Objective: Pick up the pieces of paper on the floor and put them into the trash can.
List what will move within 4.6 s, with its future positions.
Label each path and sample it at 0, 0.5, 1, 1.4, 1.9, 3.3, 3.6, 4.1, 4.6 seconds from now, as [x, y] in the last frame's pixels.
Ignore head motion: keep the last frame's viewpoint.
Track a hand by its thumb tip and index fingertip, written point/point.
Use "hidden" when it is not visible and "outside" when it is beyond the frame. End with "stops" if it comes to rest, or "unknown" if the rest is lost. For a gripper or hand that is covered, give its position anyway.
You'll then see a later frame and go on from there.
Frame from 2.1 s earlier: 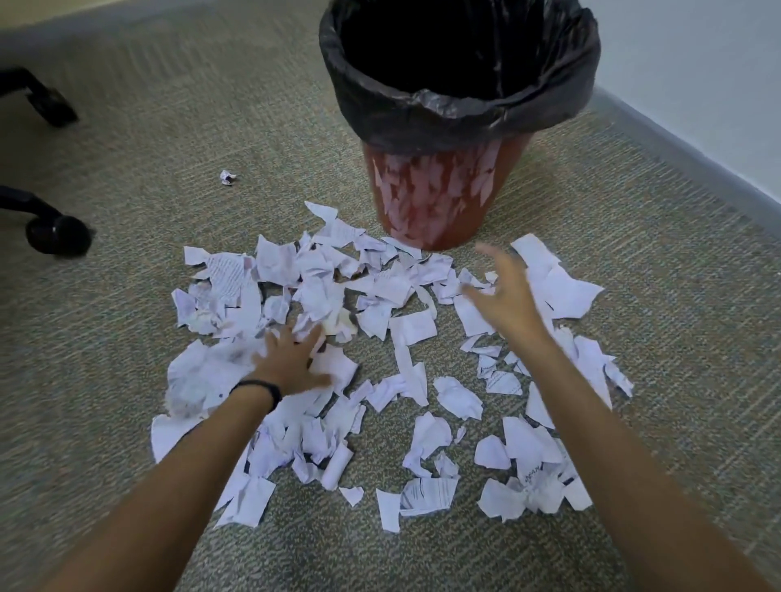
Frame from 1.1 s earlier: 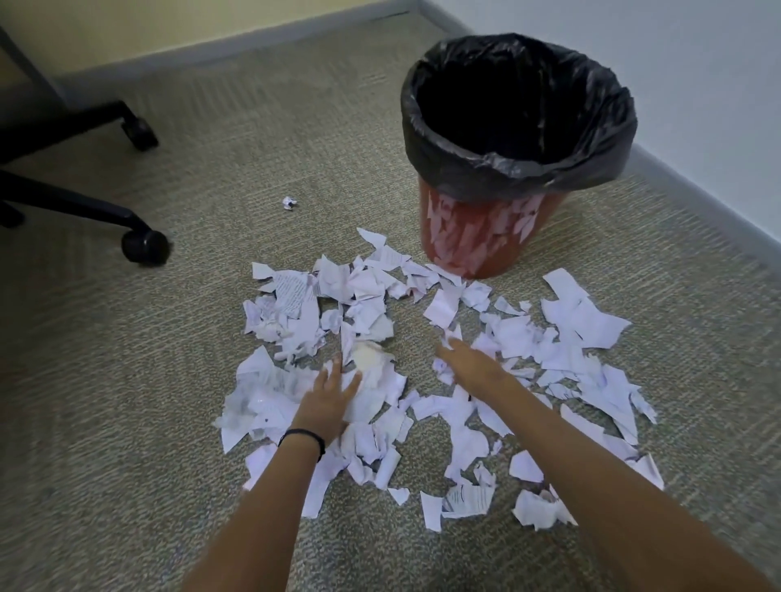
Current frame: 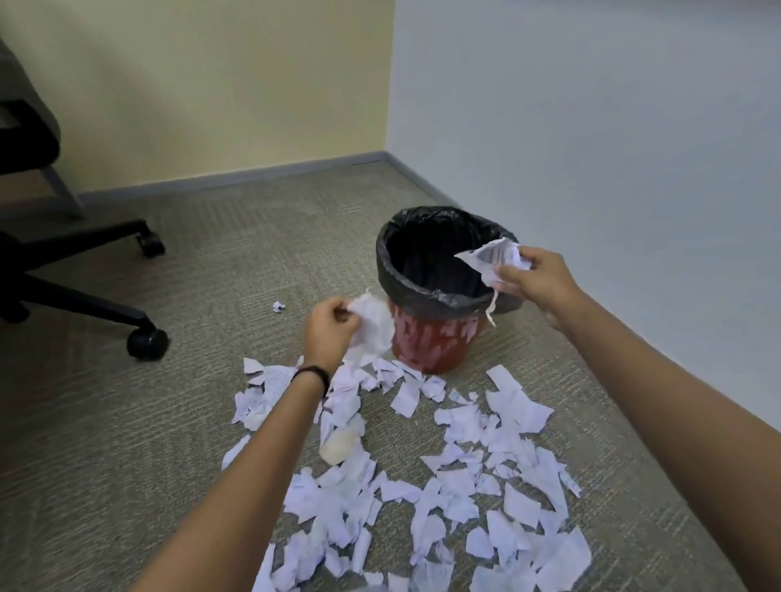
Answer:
bunch of white paper scraps: [369, 327] [447, 261] hidden hidden hidden hidden hidden hidden hidden
bunch of white paper scraps: [460, 422] [460, 422] [460, 422] [455, 424] [453, 430] [453, 287] [462, 284] hidden hidden
bunch of white paper scraps: hidden hidden [359, 464] [359, 464] [365, 476] [411, 321] hidden hidden hidden
left hand: [354, 318]/[357, 319] [433, 270]/[437, 252] [373, 431]/[356, 392] [353, 474]/[364, 427] [359, 463]/[371, 451] [397, 313]/[381, 284] [339, 419]/[324, 381] [310, 480]/[302, 433] [308, 482]/[307, 427]
right hand: [495, 272]/[500, 258] [473, 283]/[480, 260] [507, 352]/[491, 333] [442, 446]/[445, 409] [459, 448]/[445, 405] [465, 294]/[476, 266] [465, 286]/[447, 265] [424, 403]/[421, 403] [423, 415]/[423, 420]

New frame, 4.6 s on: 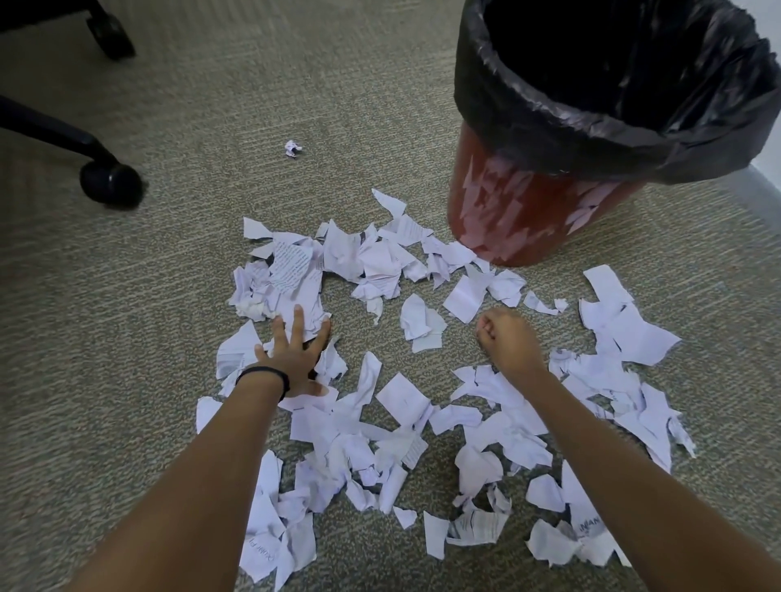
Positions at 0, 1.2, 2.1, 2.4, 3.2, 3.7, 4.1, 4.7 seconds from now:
rectangular white paper scrap: [465, 298] [460, 303] [681, 49] [668, 111] hidden hidden hidden hidden
bunch of white paper scraps: hidden hidden [337, 304] [533, 86] hidden hidden hidden hidden
bunch of white paper scraps: hidden hidden hidden hidden hidden hidden [414, 401] [396, 423]
left hand: [326, 390]/[327, 321] [326, 391]/[328, 319] [332, 302]/[346, 300] [556, 101]/[545, 81] [543, 400]/[567, 338] [428, 466]/[490, 421] [372, 471]/[428, 396] [367, 409]/[388, 404]
right hand: [486, 324]/[484, 331] [467, 304]/[458, 279] [713, 49]/[716, 22] outside [611, 410]/[650, 379] [495, 473]/[483, 390] [506, 455]/[461, 410] [507, 420]/[493, 393]

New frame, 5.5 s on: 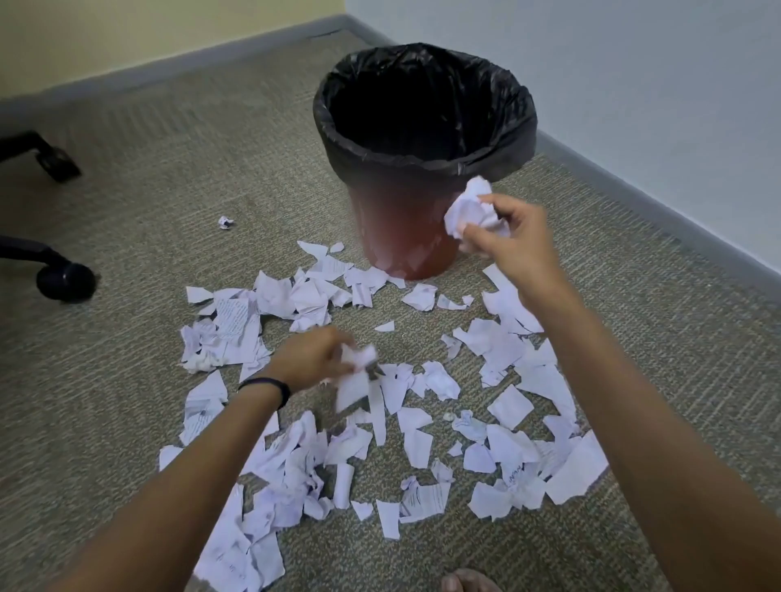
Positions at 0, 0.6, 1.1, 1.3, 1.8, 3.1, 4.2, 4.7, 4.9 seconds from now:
bunch of white paper scraps: hidden hidden hidden hidden hidden [345, 376] [391, 114] hidden hidden
bunch of white paper scraps: hidden hidden hidden hidden [509, 400] [353, 414] [458, 109] hidden hidden
left hand: [361, 362]/[357, 348] [427, 119]/[388, 50] [310, 355]/[308, 312] [274, 391]/[257, 345] [258, 397]/[261, 356] [327, 406]/[345, 357] [391, 114]/[384, 107] [421, 153]/[388, 118] [385, 192]/[391, 166]
right hand: [458, 228]/[465, 198] [468, 155]/[453, 99] [545, 338]/[549, 313] [539, 385]/[557, 360] [490, 392]/[520, 369] [390, 418]/[354, 403] [443, 117]/[436, 117] [445, 141]/[469, 103] [476, 170]/[491, 113]

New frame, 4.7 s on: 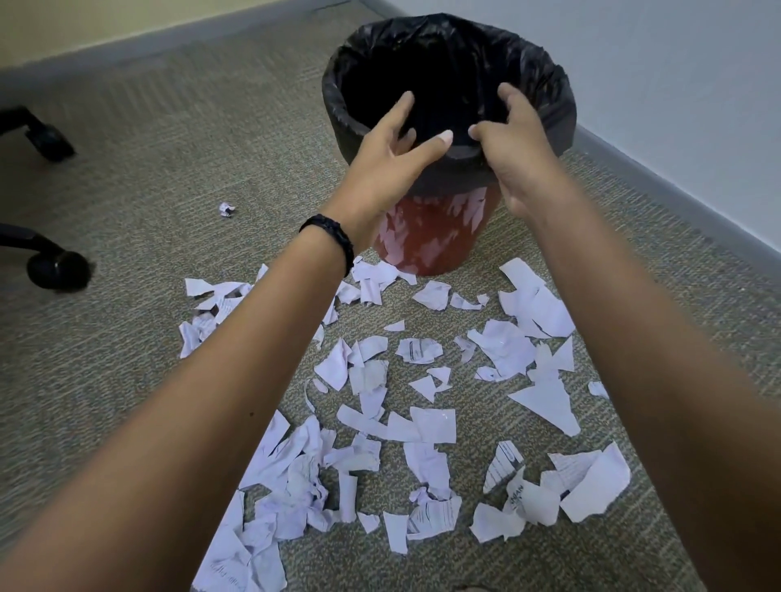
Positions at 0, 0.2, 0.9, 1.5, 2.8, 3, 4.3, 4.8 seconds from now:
large bunch of paper scraps: hidden hidden [533, 310] [452, 343] [375, 363] [403, 305] hidden hidden
left hand: [448, 142]/[409, 100] [404, 186]/[412, 156] [233, 392]/[193, 367] [342, 418]/[322, 362] [355, 362]/[353, 359] [371, 291]/[374, 283] [377, 21]/[412, 48] [357, 284]/[343, 262]
right hand: [473, 128]/[501, 84] [509, 163]/[530, 96] [530, 311]/[562, 296] [435, 364]/[448, 334] [386, 394]/[399, 393] [423, 344]/[420, 335] [542, 103]/[543, 71] [521, 268]/[533, 255]

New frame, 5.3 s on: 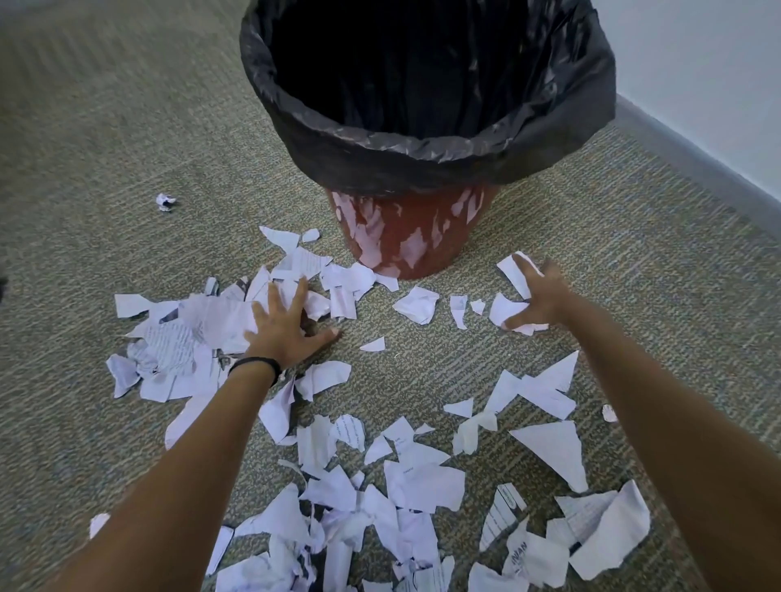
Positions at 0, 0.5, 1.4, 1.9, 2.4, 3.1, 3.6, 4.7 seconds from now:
bunch of white paper scraps: [293, 299] [304, 303] [399, 308] [446, 69] hidden hidden hidden hidden
large bunch of paper scraps: hidden hidden hidden hidden outside outside outside [355, 530]
left hand: [336, 330]/[301, 278] [320, 320]/[313, 296] [410, 245]/[397, 275] outside/[458, 29] [397, 265]/[424, 261] [221, 557]/[174, 492] outside/[234, 586] [379, 278]/[376, 260]
right hand: [501, 325]/[518, 254] [511, 330]/[512, 283] [439, 352]/[417, 327] [481, 69]/[487, 39] [479, 326]/[463, 302] [385, 489]/[397, 418] [320, 586]/[288, 512] [418, 286]/[416, 266]

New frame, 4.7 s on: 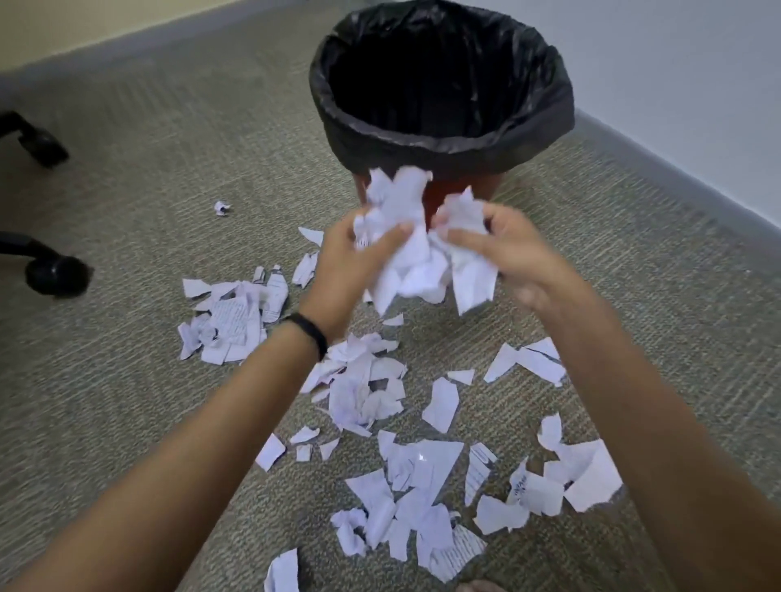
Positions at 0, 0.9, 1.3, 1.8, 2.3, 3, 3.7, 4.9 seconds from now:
small square paper scrap: [270, 452] [270, 452] [270, 452] [267, 449] [270, 444] [342, 345] [422, 99] hidden
bunch of white paper scraps: [360, 385] [360, 385] [360, 385] [340, 387] [335, 393] [448, 341] [503, 85] hidden
left hand: [409, 227]/[406, 218] [393, 49]/[405, 43] [344, 271]/[362, 264] [286, 454]/[273, 396] [272, 441]/[274, 422] [361, 332]/[369, 327] [409, 107]/[422, 104] [407, 164]/[406, 105]
right hand: [435, 235]/[434, 218] [496, 55]/[487, 24] [453, 230]/[434, 217] [350, 409]/[327, 341] [363, 420]/[338, 376] [439, 361]/[426, 347] [475, 91]/[478, 90] [481, 162]/[477, 122]

